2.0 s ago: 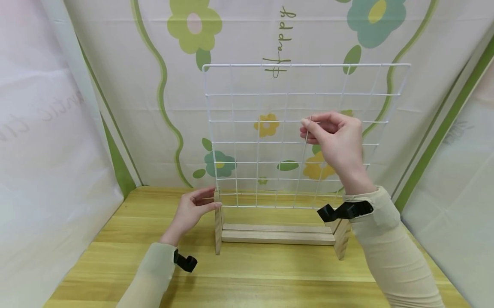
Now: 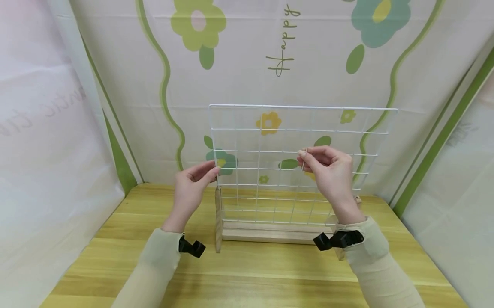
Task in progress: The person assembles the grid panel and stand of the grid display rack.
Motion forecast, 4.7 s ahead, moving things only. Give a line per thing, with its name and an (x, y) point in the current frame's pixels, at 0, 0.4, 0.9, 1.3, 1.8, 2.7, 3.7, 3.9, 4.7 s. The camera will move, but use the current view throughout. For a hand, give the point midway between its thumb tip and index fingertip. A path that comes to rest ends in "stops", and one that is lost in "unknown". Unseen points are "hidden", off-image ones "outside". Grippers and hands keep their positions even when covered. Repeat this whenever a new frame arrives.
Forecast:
white wire grid panel: (293, 169) (293, 172) (292, 171) (292, 172) (292, 172) (291, 177) (291, 184) stops
left hand: (216, 167) (218, 169) (219, 168) (219, 169) (219, 168) (219, 173) stops
right hand: (302, 153) (303, 156) (335, 165) (376, 169) (369, 171) (365, 177) (360, 185) stops

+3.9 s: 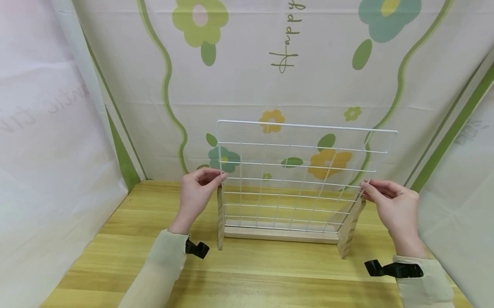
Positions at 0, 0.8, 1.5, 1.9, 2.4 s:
white wire grid panel: (294, 182) (291, 182) (283, 182) stops
left hand: (223, 176) (221, 174) (212, 177) stops

